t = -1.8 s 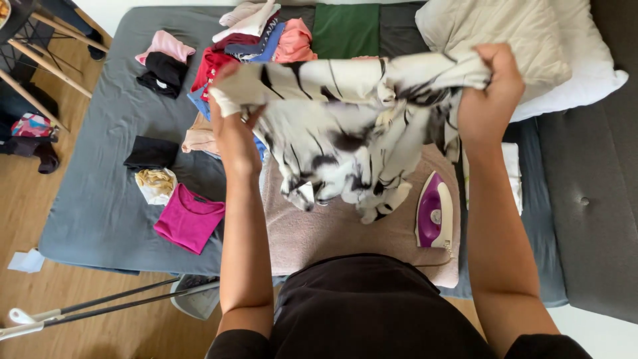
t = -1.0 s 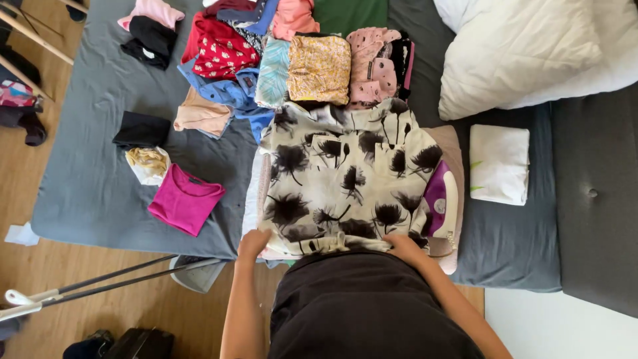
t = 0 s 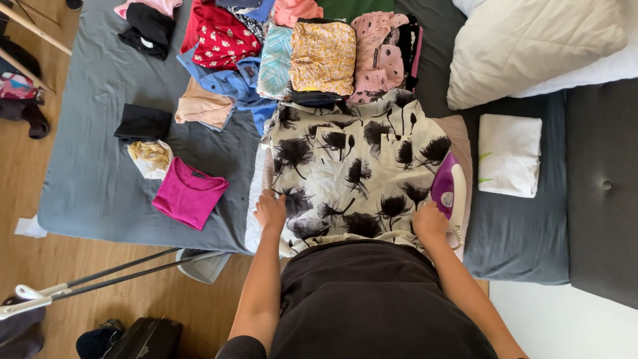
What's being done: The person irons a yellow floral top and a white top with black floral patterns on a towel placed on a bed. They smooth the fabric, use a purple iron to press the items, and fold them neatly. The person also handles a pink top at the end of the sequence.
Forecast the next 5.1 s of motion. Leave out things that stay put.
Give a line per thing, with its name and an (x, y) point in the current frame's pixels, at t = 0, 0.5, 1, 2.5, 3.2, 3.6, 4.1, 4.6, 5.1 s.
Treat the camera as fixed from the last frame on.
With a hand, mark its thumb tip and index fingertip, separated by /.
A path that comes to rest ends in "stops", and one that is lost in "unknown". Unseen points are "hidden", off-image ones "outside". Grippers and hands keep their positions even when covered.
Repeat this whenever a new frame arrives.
white top with black floral pattern: (354, 172) (351, 173) (368, 160) (342, 156) (338, 185) stops
purple and white iron: (449, 191) (449, 191) (449, 191) (449, 191) (441, 192) (468, 202) (365, 202) (375, 150) (413, 228)
left hand: (284, 196)/(274, 195) (271, 187)/(271, 190) (340, 178)/(344, 185) (268, 189)/(284, 179) (299, 221)/(289, 214) (291, 204)/(272, 192) (340, 197)/(337, 178) stops
right hand: (416, 212)/(430, 211) (417, 202)/(420, 204) (316, 224)/(347, 175) (452, 191)/(437, 178) (435, 207)/(457, 187) (454, 217)/(480, 209) (351, 225)/(366, 220) (359, 163)/(375, 163) (403, 247)/(420, 245)

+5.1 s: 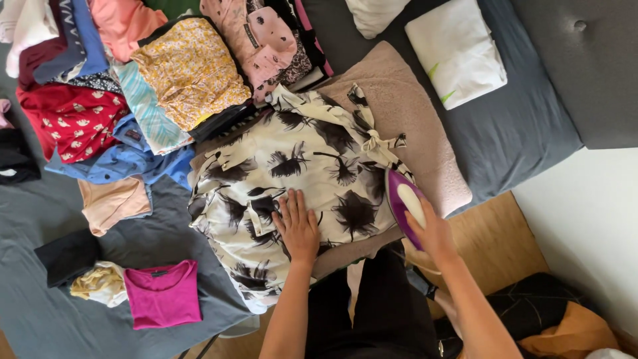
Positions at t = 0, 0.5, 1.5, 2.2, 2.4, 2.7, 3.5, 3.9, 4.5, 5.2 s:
white top with black floral pattern: (299, 189) (299, 189) (299, 189) (299, 189) (299, 189) (299, 188) (289, 200) (306, 192) (313, 193) (301, 199)
purple and white iron: (407, 206) (353, 139) (323, 131) (326, 172) (308, 152) (345, 196) (313, 226) (313, 250) (348, 226) (289, 191)
left hand: (312, 210)/(301, 190) (312, 208)/(298, 190) (309, 206)/(295, 187) (255, 222)/(217, 228) (236, 234)/(207, 249) (218, 248)/(216, 253) (218, 271)/(219, 274) (244, 279)/(246, 284) (245, 291)/(248, 295) (271, 219)/(252, 208)
right hand: (404, 214)/(419, 197) (347, 138)/(360, 123) (306, 133)/(320, 125) (308, 177)/(321, 163) (295, 153)/(309, 142) (348, 216)/(337, 188) (318, 245)/(294, 227) (321, 270)/(294, 257) (349, 246)/(333, 224) (278, 206)/(285, 181)

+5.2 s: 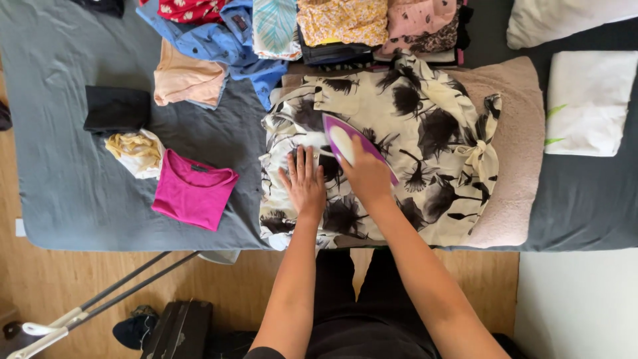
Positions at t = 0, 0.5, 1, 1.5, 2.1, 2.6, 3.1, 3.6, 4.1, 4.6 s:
white top with black floral pattern: (379, 160) (379, 160) (379, 160) (379, 160) (379, 160) (375, 160) (364, 163) (368, 160) stops
purple and white iron: (354, 149) (425, 174) (418, 178) (453, 181) (403, 231) (312, 220) (281, 210) (373, 224) (346, 136) (415, 163)
left hand: (321, 166)/(309, 147) (321, 170)/(309, 151) (378, 163)/(370, 138) (375, 160)/(367, 136) (357, 167)/(354, 143) (249, 208)/(251, 212) (243, 220)/(245, 219) (251, 215)/(253, 220) (335, 162)/(324, 140) (337, 161)/(327, 138)
right hand: (340, 157)/(356, 137) (418, 172)/(438, 160) (411, 177)/(430, 166) (454, 178)/(473, 170) (404, 248)/(394, 227) (293, 235)/(291, 209) (259, 225)/(254, 197) (366, 240)/(367, 217) (338, 136)/(353, 117) (413, 157)/(433, 146)

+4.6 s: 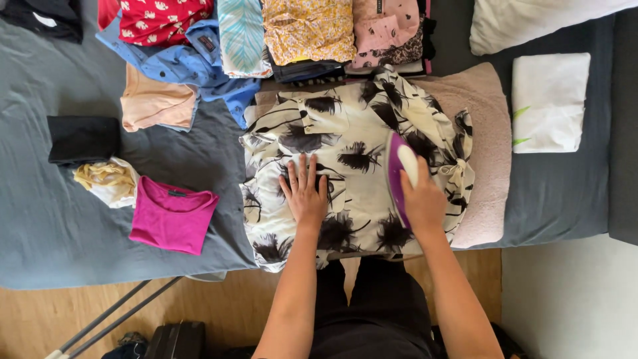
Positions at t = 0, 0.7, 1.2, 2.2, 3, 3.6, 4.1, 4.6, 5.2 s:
white top with black floral pattern: (357, 170) (357, 170) (354, 176) (363, 179) (357, 200) (351, 196) stops
purple and white iron: (404, 176) (434, 169) (522, 201) (517, 192) (508, 203) (504, 201) (372, 212) (381, 153) (436, 161)
left hand: (326, 178)/(315, 156) (326, 178)/(315, 156) (260, 201)/(234, 210) (292, 210)/(288, 205) (263, 241)/(261, 253) (302, 186)/(285, 172) (331, 186)/(323, 164) stops
right hand: (400, 170)/(419, 157) (436, 159)/(452, 155) (528, 189)/(542, 189) (501, 178)/(540, 167) (470, 247)/(470, 235) (502, 196)/(521, 194) (361, 225)/(376, 205) (369, 157)/(391, 144) (429, 159)/(449, 150)

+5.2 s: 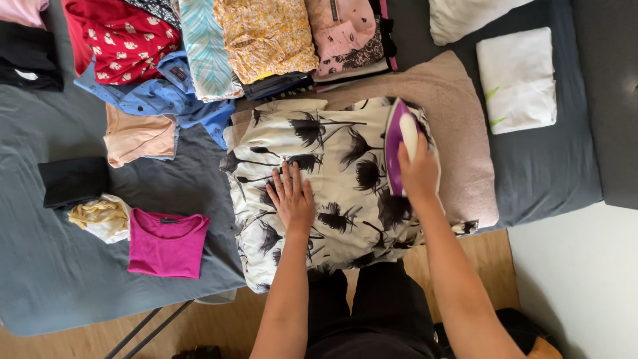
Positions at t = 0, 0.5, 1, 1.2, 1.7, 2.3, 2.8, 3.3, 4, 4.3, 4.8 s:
white top with black floral pattern: (334, 189) (334, 189) (343, 190) (346, 187) (351, 190) (350, 191) (353, 190) (347, 193) (354, 209) stops
purple and white iron: (404, 144) (426, 195) (329, 173) (313, 157) (312, 193) (390, 158) (276, 154) (356, 159) (330, 209) (284, 198) (349, 177)
left hand: (308, 183)/(295, 163) (309, 183)/(297, 163) (250, 185)/(230, 192) (251, 176)/(236, 184) (246, 188)/(244, 191) (242, 197)/(241, 196) (245, 193)/(241, 196) (239, 217)/(232, 218) (254, 195)/(242, 195) (238, 201)/(243, 206) (238, 197)/(240, 200)
right hand: (397, 143)/(416, 132) (422, 194)/(439, 183) (330, 181)/(327, 159) (308, 162)/(310, 140) (317, 203)/(296, 189) (399, 161)/(402, 135) (274, 163)/(262, 149) (361, 160)/(363, 136) (339, 212)/(334, 183) (273, 210)/(268, 189) (340, 178)/(350, 154)

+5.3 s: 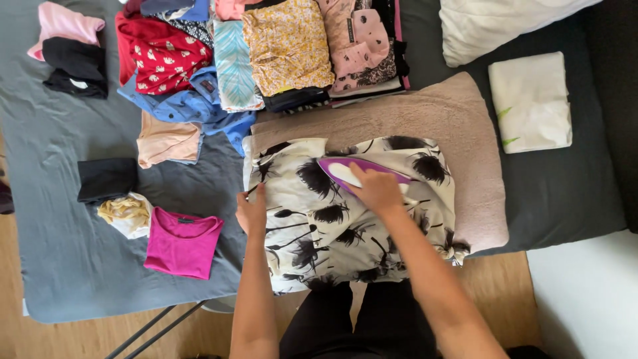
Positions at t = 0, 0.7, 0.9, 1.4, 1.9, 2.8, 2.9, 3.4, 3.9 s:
white top with black floral pattern: (354, 214) (347, 209) (333, 217) (339, 221) (310, 220) (297, 206) (310, 201) (327, 208) (323, 195)
purple and white iron: (359, 177) (453, 180) (478, 166) (434, 213) stops
left hand: (261, 184)/(251, 195) (237, 179)/(242, 182) (200, 189)/(208, 184) (236, 201)/(238, 205) (131, 206)/(140, 202) (204, 316)/(199, 308) (227, 305)/(226, 298) (248, 313)/(251, 300) (233, 236)/(231, 222)
right hand: (345, 183)/(350, 165) (448, 169)/(473, 162) (474, 162)/(499, 147) (405, 163)/(406, 148) (426, 146)/(426, 136) (427, 245)/(420, 237) (418, 247)/(410, 238) (422, 269)/(419, 257) (407, 207)/(408, 191)

